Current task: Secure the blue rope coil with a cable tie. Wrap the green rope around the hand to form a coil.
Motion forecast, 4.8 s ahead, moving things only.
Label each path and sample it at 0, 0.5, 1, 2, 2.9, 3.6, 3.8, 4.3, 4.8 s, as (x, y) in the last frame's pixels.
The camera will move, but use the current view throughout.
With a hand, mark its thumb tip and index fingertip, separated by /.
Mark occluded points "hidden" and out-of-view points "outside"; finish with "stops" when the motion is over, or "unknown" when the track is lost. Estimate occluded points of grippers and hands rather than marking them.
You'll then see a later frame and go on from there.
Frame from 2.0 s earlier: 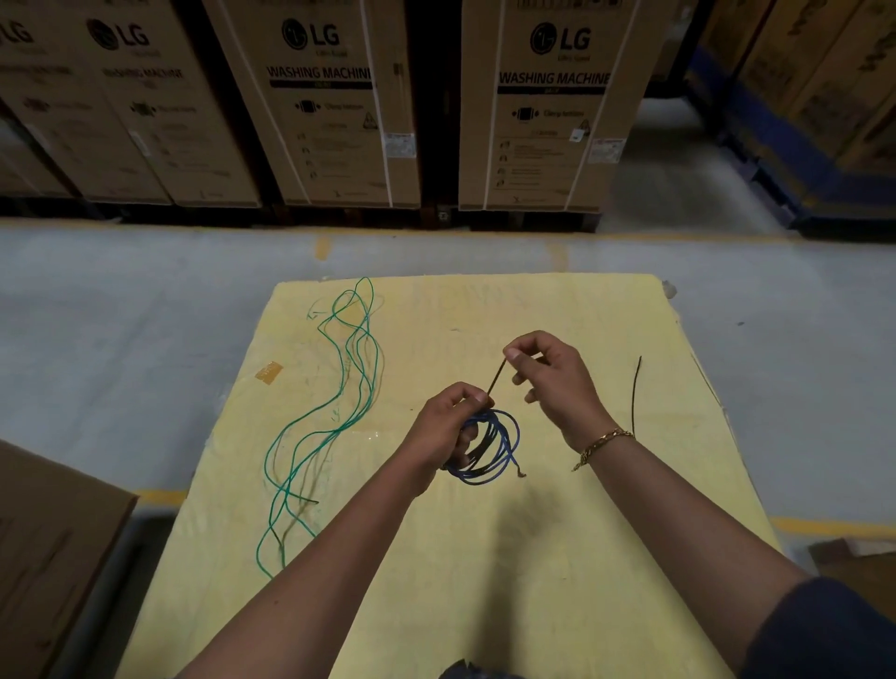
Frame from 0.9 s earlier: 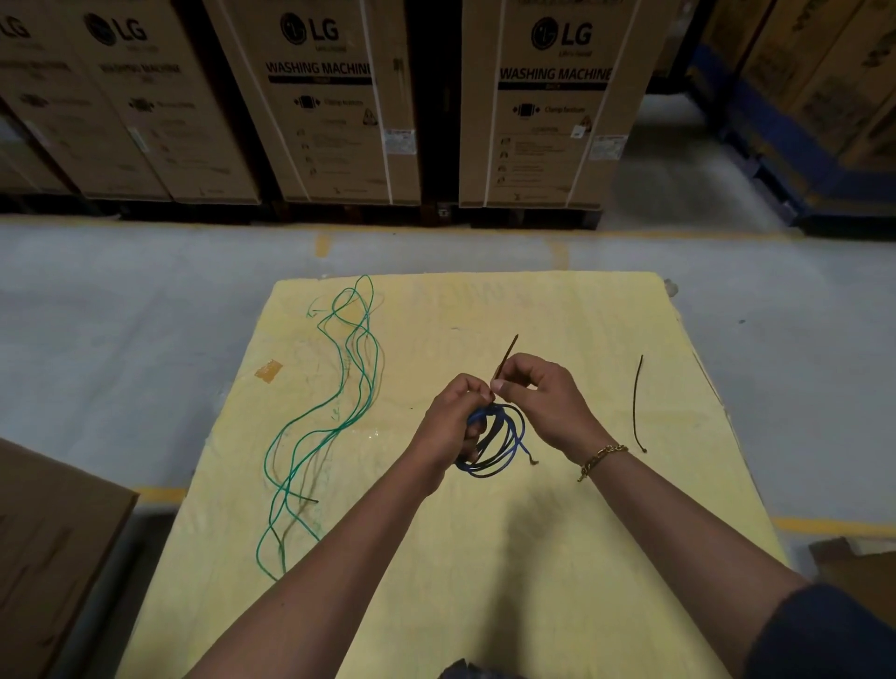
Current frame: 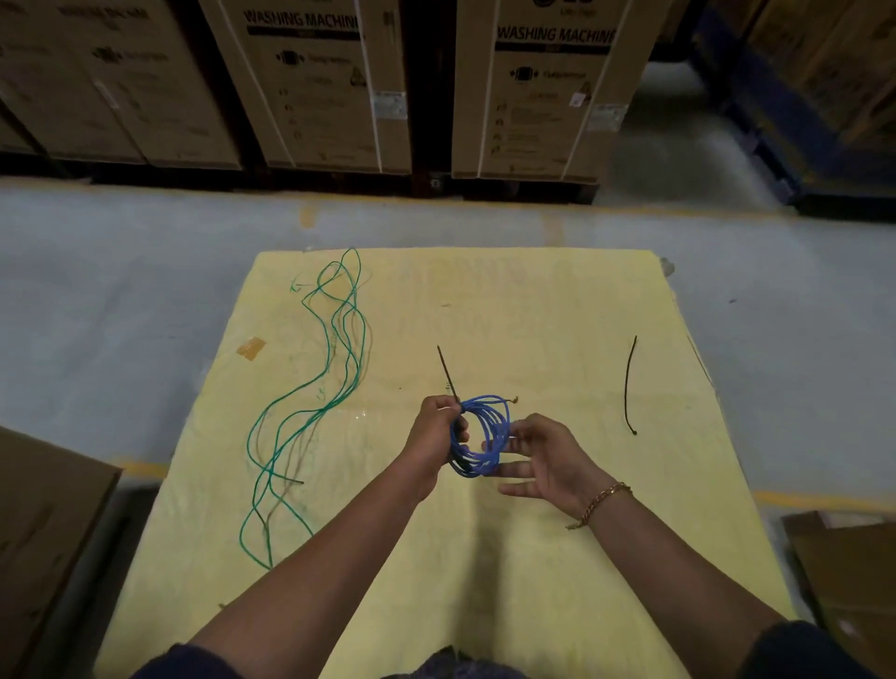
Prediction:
blue rope coil: (480, 435) (557, 365) stops
green rope: (319, 403) (319, 403) (319, 403) (319, 403) (308, 414) (345, 392) (369, 384) (393, 394) (372, 413)
black cable tie: (448, 375) (549, 321) (558, 329) stops
left hand: (454, 412)/(463, 408) (512, 396)/(495, 390) (434, 421)/(435, 423) (226, 542)/(230, 533) (244, 626)/(256, 612) (383, 505)/(379, 512) (435, 439)/(389, 463) (276, 285)/(310, 244) (372, 389)/(387, 419)
right hand: (510, 428)/(493, 435) (567, 378)/(571, 372) (567, 355)/(577, 371) (316, 504)/(310, 495) (335, 512)/(333, 520) (415, 369)/(395, 373) (434, 339)/(413, 341) (452, 395)/(455, 410) (393, 401)/(395, 414)

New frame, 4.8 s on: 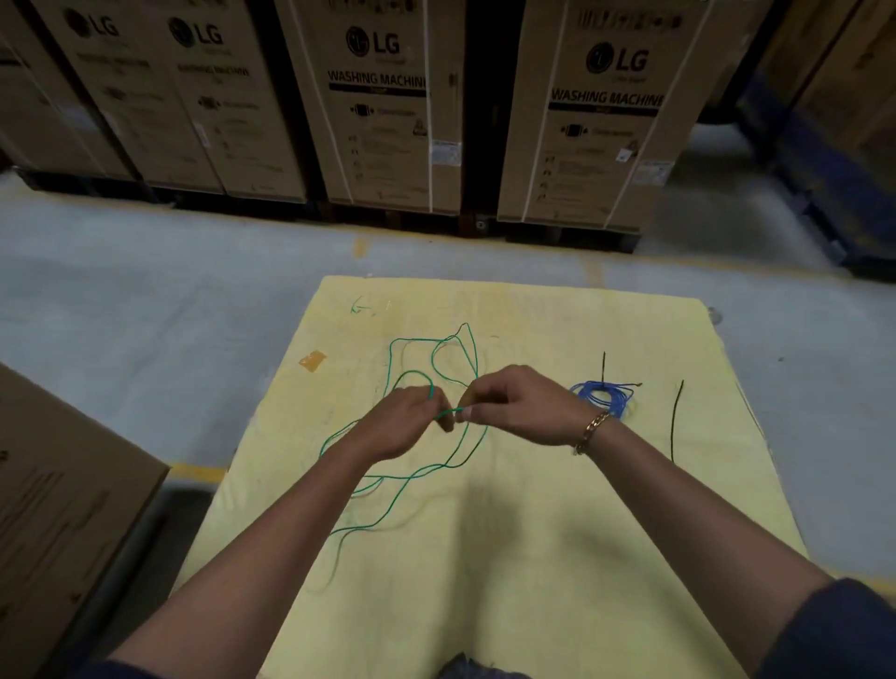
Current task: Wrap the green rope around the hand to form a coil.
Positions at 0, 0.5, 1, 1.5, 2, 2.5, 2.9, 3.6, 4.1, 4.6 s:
green rope: (427, 427) (432, 405) (449, 420) (426, 426) (436, 443) (432, 457) (450, 465) (432, 456) (445, 466) (448, 361)
left hand: (439, 399)/(450, 429) (460, 382)/(449, 417) (472, 372)/(503, 388) (451, 397)/(472, 403) (460, 363)/(474, 380) (453, 386)/(463, 409) (476, 395)/(477, 418) (468, 366)/(485, 381) (484, 408)/(470, 444) (458, 315)/(499, 316)
right hand: (462, 410)/(463, 422) (476, 365)/(475, 378) (475, 410)/(474, 422) (448, 461)/(451, 468) (457, 396)/(457, 421) (458, 438)/(449, 444) (489, 381)/(495, 387) (473, 424)/(463, 422) (497, 387)/(495, 394) (458, 431)/(445, 457)

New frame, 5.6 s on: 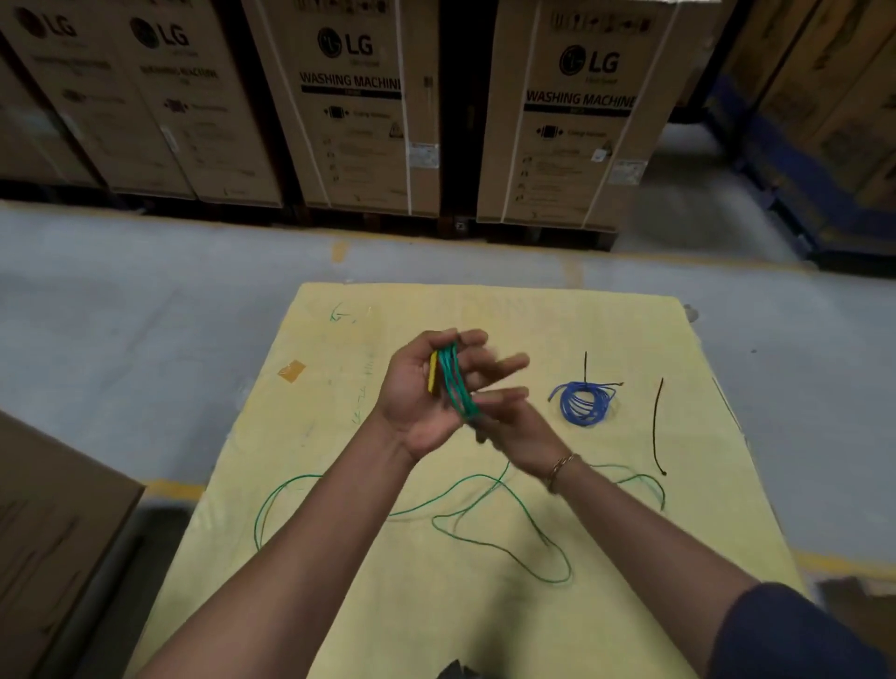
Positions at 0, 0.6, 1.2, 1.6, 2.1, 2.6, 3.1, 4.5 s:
green rope: (455, 382) (442, 402) (448, 341) (451, 346) (460, 344) (447, 350) (454, 392) (452, 369)
left hand: (465, 337)/(498, 345) (451, 409)/(470, 440) (451, 311)/(471, 325) (464, 356)/(473, 392) (463, 310)/(484, 319) (467, 368)/(480, 379) (463, 381)/(475, 418) (454, 336)/(476, 351)
right hand: (464, 414)/(462, 432) (498, 388)/(498, 393) (455, 389)/(447, 402) (492, 356)/(494, 362) (470, 367)/(463, 387) (477, 398)/(471, 404) (512, 319)/(510, 330) (456, 423)/(446, 442)

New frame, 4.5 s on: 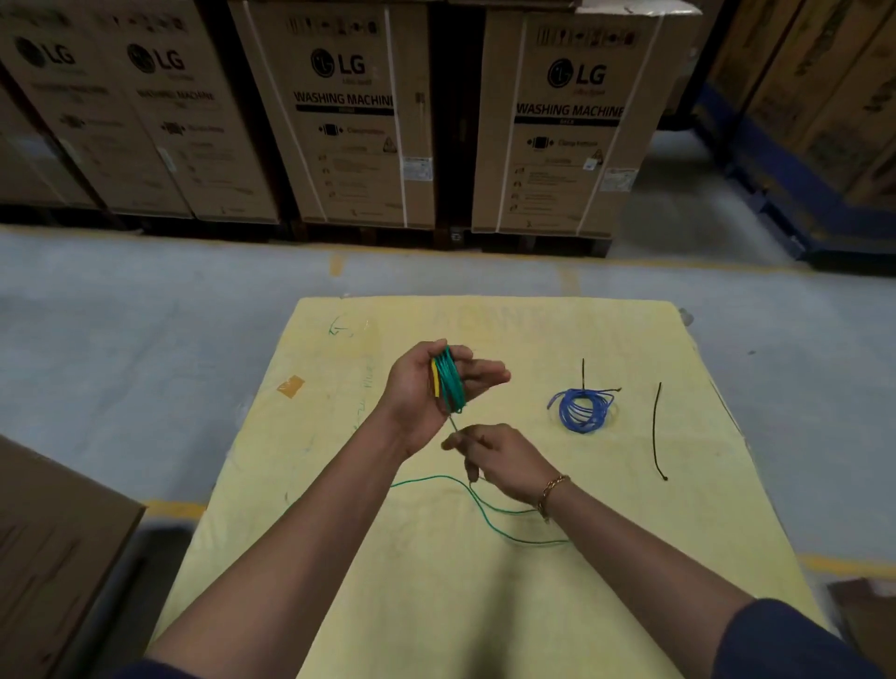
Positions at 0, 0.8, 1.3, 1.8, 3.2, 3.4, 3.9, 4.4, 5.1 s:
green rope: (449, 381) (451, 390) (425, 387) (451, 393) (435, 389) (439, 399) (446, 435) (459, 431) (486, 441)
left hand: (450, 348)/(472, 363) (452, 343)/(470, 367) (442, 379)/(456, 412) (461, 369)/(474, 394) (430, 354)/(458, 360) (437, 369)/(467, 378) (455, 415)/(469, 447) (466, 403)/(471, 431) (498, 411)/(497, 451)
right hand: (454, 434)/(446, 453) (466, 404)/(468, 419) (471, 426)/(468, 436) (483, 379)/(475, 394) (453, 431)/(447, 452) (445, 458)/(433, 473) (478, 394)/(477, 393) (471, 434)/(457, 427) (495, 435)/(481, 441)

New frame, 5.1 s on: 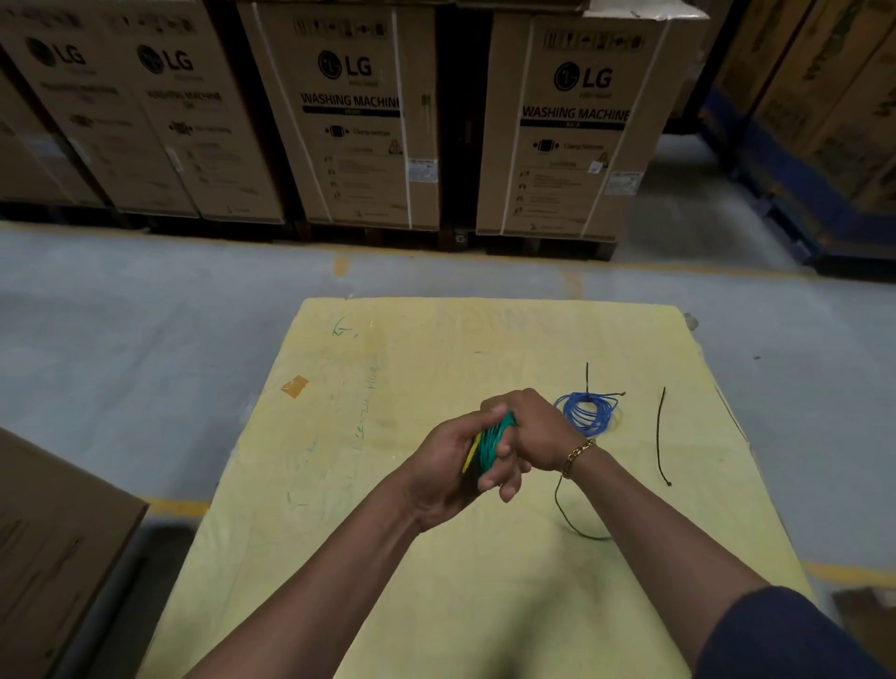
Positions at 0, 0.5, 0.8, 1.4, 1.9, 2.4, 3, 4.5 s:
green rope: (490, 444) (444, 396) (425, 382) (443, 434) (421, 395) (464, 439) (452, 425) (484, 442)
left hand: (502, 414)/(501, 455) (428, 358)/(425, 380) (422, 346)/(457, 344) (475, 438)/(467, 484) (447, 395)/(473, 422) (456, 400)/(449, 440) (450, 398)/(474, 426) (474, 395)/(465, 451)
right hand: (499, 438)/(485, 444) (491, 409)/(512, 433) (472, 505)/(480, 514) (505, 405)/(499, 415) (455, 475)/(441, 482) (490, 418)/(483, 430) (473, 462)/(470, 471) (484, 403)/(471, 451)

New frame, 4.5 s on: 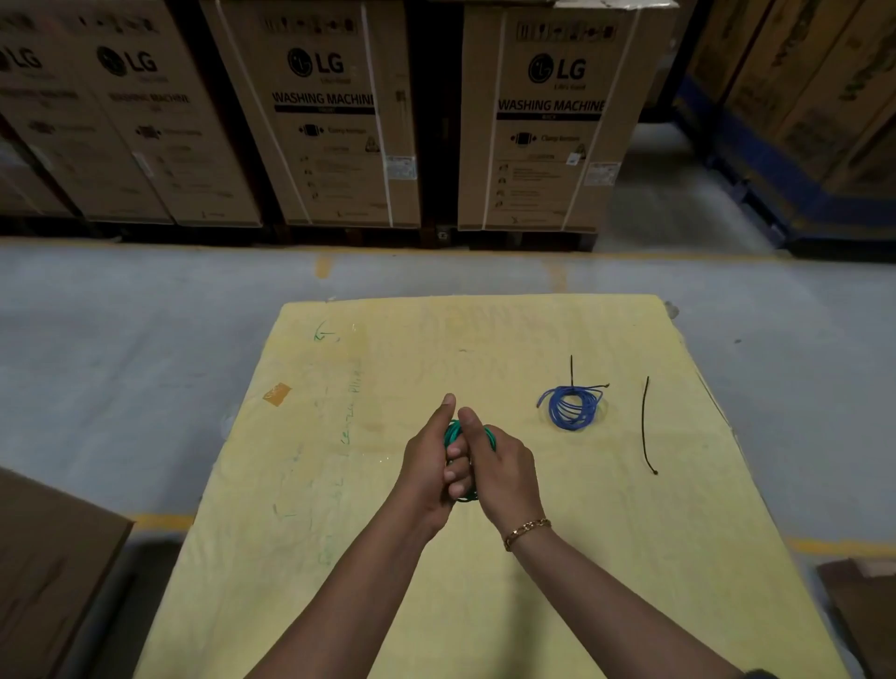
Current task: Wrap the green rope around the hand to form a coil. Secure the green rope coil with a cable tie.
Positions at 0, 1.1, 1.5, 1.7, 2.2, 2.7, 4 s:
green rope: (468, 445) (523, 468) (507, 466) (494, 460) (468, 442) (453, 415) (496, 438)
black cable tie: (644, 424) (644, 424) (646, 401) (653, 393) (627, 391) (527, 423) (498, 384)
left hand: (456, 397)/(448, 456) (500, 421)/(504, 456) (485, 430)/(487, 453) (469, 427)/(476, 448) (445, 410)/(453, 430) (430, 383)/(441, 402) (481, 396)/(484, 422)
right hand: (465, 406)/(455, 455) (552, 413)/(530, 448) (627, 450)/(648, 455) (629, 456)/(650, 454) (632, 417)/(629, 420) (561, 439)/(567, 447) (502, 412)/(505, 416)

